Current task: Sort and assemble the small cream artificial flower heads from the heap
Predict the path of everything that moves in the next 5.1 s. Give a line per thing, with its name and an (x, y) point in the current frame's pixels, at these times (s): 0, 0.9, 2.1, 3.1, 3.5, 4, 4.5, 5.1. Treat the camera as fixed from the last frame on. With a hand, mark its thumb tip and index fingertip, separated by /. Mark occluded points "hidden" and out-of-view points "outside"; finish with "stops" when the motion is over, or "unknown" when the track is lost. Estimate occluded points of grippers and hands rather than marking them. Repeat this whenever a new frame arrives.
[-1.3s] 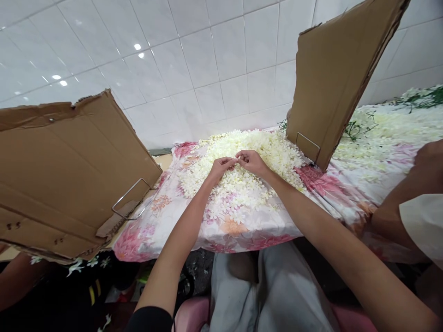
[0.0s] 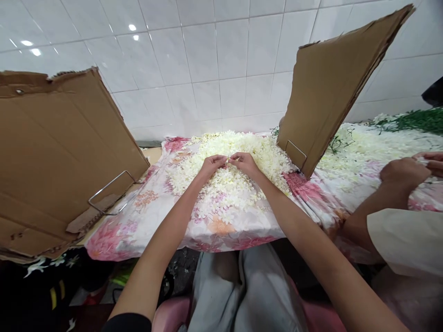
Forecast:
left hand: (228, 159)/(227, 159) (234, 164)/(228, 163) (235, 172)/(225, 167) (232, 169)/(228, 165) (233, 168)/(229, 166) (228, 165)/(229, 166) (230, 164)/(228, 167) (234, 168)/(228, 167)
right hand: (225, 160)/(230, 161) (222, 165)/(231, 165) (231, 168)/(229, 167) stops

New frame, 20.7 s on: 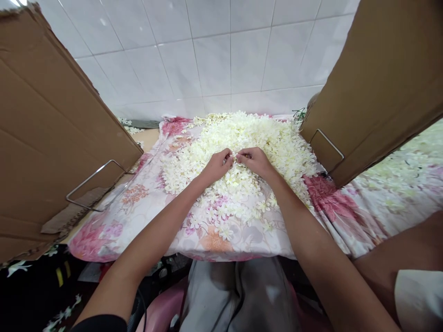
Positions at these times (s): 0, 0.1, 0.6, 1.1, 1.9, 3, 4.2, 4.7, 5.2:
left hand: (233, 158)/(232, 161) (233, 158)/(232, 161) (231, 157)/(232, 162) (231, 157)/(231, 162) (231, 158)/(231, 163) (232, 157)/(231, 162) (224, 151)/(225, 156) (226, 150)/(227, 155) (234, 152)/(234, 158)
right hand: (235, 155)/(236, 162) (236, 156)/(236, 161) (236, 158)/(236, 161) (236, 158)/(235, 160) (236, 158)/(236, 160) (234, 156)/(234, 159) (234, 159)/(236, 161) (240, 153)/(240, 151) (233, 150)/(234, 154)

